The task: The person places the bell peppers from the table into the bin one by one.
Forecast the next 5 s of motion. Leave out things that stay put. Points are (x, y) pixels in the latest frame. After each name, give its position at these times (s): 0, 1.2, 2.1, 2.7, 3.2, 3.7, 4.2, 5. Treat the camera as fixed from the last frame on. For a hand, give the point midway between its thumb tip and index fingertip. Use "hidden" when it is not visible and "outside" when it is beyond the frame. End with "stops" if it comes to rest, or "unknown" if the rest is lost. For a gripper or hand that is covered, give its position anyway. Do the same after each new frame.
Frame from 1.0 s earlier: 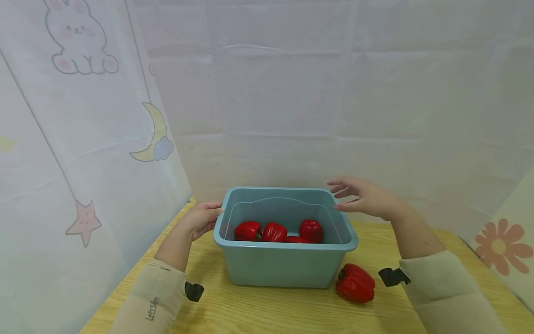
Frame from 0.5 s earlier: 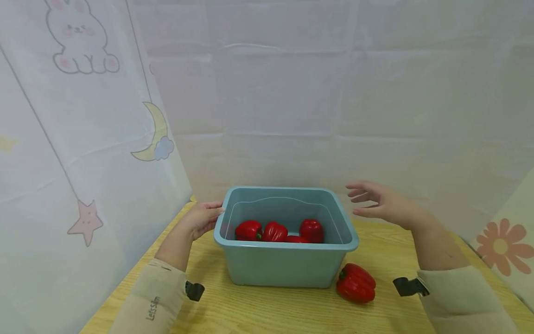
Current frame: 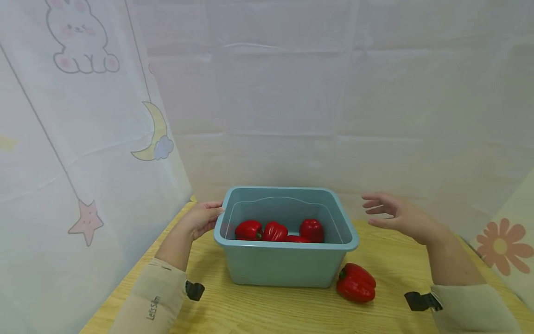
red bell pepper: (356, 283) (356, 283) (356, 282) (356, 283) (357, 277) (356, 271) (357, 271) (359, 268)
right hand: (372, 210) (373, 255) (364, 273) (361, 279) (362, 273) (363, 271) (364, 274) (368, 270)

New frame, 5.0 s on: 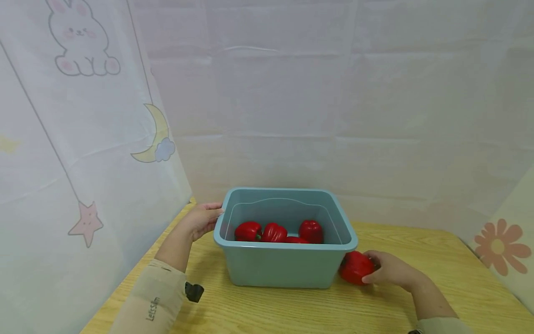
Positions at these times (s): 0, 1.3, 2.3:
red bell pepper: (358, 268) (381, 227) (362, 199)
right hand: (367, 271) (392, 229) (371, 202)

